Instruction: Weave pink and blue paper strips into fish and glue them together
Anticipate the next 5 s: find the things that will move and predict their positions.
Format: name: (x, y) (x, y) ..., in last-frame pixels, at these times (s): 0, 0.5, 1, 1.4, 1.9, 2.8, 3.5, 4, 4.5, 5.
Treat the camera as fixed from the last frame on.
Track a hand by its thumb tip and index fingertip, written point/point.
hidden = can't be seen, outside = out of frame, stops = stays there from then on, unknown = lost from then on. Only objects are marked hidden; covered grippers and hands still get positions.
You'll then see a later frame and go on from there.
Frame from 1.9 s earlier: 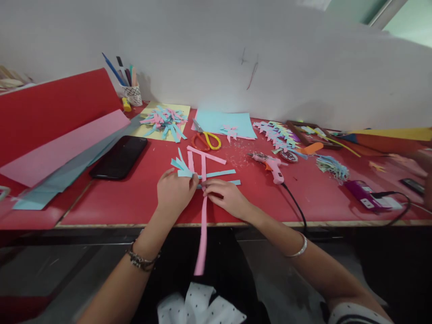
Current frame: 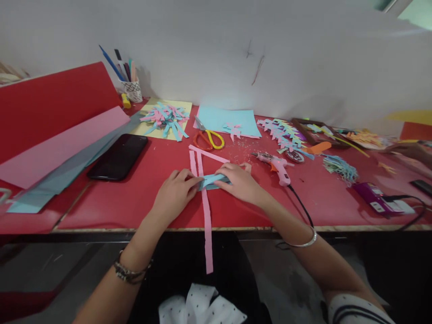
woven blue and pink paper strips: (208, 181) (208, 181) (208, 182) (208, 181) (208, 181) (207, 182) (201, 181) stops
long pink paper strip: (207, 212) (207, 212) (207, 212) (207, 212) (207, 212) (207, 212) (207, 212) (204, 206) (201, 168) (201, 169)
left hand: (194, 186)/(200, 179) (193, 186)/(200, 179) (194, 185)/(201, 180) (194, 185)/(200, 179) (193, 186)/(200, 179) (195, 187)/(197, 185) (190, 172)/(198, 180) (192, 173)/(198, 186) stops
right hand: (216, 180)/(215, 180) (222, 183)/(216, 180) (221, 181)/(220, 183) (221, 185)/(214, 179) (219, 182)/(219, 182) (191, 167)/(196, 173) (217, 204)/(200, 189) (204, 192)/(199, 195) (203, 187)/(208, 182) (205, 195)/(203, 184)

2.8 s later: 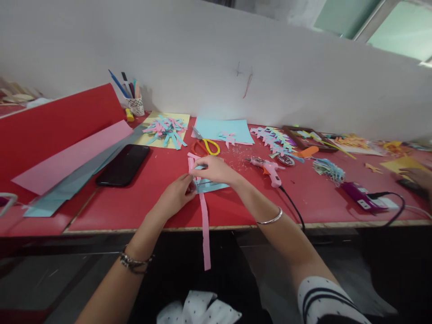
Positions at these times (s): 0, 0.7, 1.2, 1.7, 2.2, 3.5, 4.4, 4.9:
long pink paper strip: (205, 212) (205, 212) (202, 207) (199, 172) (199, 173) (196, 169) stops
left hand: (193, 190)/(195, 188) (189, 176)/(196, 184) (190, 177)/(196, 189) (190, 177)/(195, 190) (191, 178)/(195, 190) (191, 179)/(194, 191) (196, 187)/(197, 188) (192, 199)/(198, 196)
right hand: (189, 171)/(194, 177) (213, 205)/(198, 191) (202, 194)/(197, 197) (201, 190)/(205, 185) (203, 197)/(200, 187) (199, 195)/(201, 191) (202, 194)/(200, 189) (209, 178)/(209, 167)

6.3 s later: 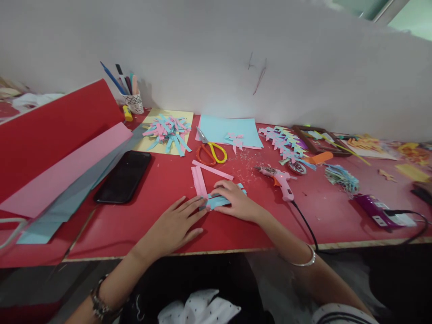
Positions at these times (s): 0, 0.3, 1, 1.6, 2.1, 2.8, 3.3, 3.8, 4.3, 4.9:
woven blue and pink paper strips: (211, 200) (211, 200) (206, 202) (206, 200) (205, 202) stops
left hand: (203, 229)/(209, 210) (201, 230)/(208, 210) (194, 206)/(200, 203) (193, 206)/(200, 184) (192, 206)/(200, 179) (194, 206)/(199, 188) (192, 194)/(195, 197) (193, 192)/(196, 196) (195, 192)/(196, 197) (201, 200)/(201, 196)
right hand: (213, 209)/(209, 199) (217, 207)/(211, 199) (219, 201)/(215, 190) (222, 196)/(219, 195) (220, 194)/(211, 194) (215, 192)/(209, 196) (203, 191)/(199, 186) (220, 214)/(217, 205) (220, 215)/(219, 202) (223, 216)/(221, 206)

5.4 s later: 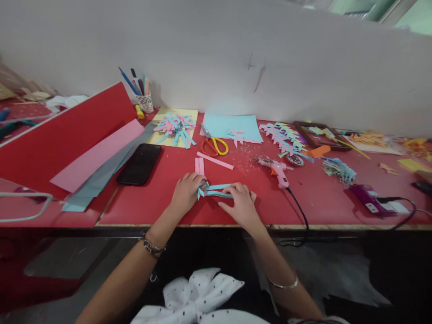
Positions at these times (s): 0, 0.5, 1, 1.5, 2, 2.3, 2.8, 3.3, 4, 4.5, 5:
woven blue and pink paper strips: (207, 189) (206, 189) (206, 189) (202, 186) (201, 184) (201, 185) (201, 184) stops
right hand: (221, 202)/(221, 195) (212, 198)/(213, 196) (222, 191)/(215, 191) (213, 184)/(206, 183) (214, 169)/(207, 163) (217, 189)/(213, 185) (218, 187)/(214, 184) (217, 185)/(213, 186) (198, 178)/(201, 177) (217, 166)/(213, 165) (217, 157)/(216, 164)

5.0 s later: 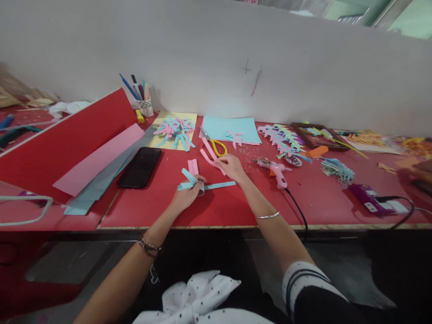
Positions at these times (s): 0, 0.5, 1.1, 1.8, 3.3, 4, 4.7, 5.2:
woven blue and pink paper strips: (198, 184) (198, 184) (199, 184) (199, 184) (208, 185) (205, 185) stops
long pink paper strip: (215, 159) (217, 162) (210, 200) (211, 198) (210, 200) stops
left hand: (200, 183)/(204, 184) (202, 181)/(204, 184) (198, 180)/(205, 182) (200, 182)/(207, 182) (202, 193)/(207, 186) (196, 190)/(197, 183) stops
right hand: (216, 159)/(215, 166) (213, 162)/(216, 170) (211, 205)/(206, 210) (211, 200)/(205, 201) (215, 203)/(206, 199) (225, 195)/(214, 192) (206, 195)/(200, 180) (205, 193)/(200, 179)

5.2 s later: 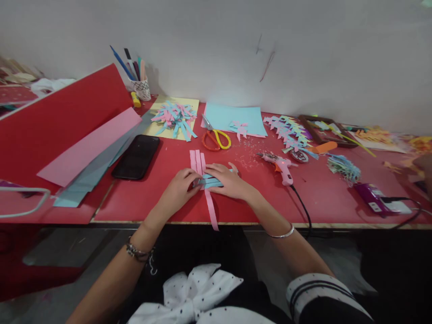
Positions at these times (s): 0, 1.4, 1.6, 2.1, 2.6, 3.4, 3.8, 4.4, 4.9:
long pink paper strip: (209, 193) (208, 194) (208, 194) (208, 194) (208, 194) (208, 194) (212, 193) (207, 171) (205, 166)
left hand: (200, 184)/(202, 182) (201, 179)/(198, 183) (201, 180)/(198, 184) (201, 180)/(200, 184) (204, 180)/(201, 181) (196, 173)/(193, 187) (196, 173)/(193, 186) (196, 173)/(193, 186) (202, 181)/(201, 183)
right hand: (207, 188)/(202, 173) (224, 175)/(221, 174) (223, 170)/(221, 172) (223, 167)/(221, 173) (210, 165)/(210, 169) (216, 200)/(210, 186) (210, 189)/(206, 192) (209, 184)/(210, 184) (205, 194)/(205, 186)

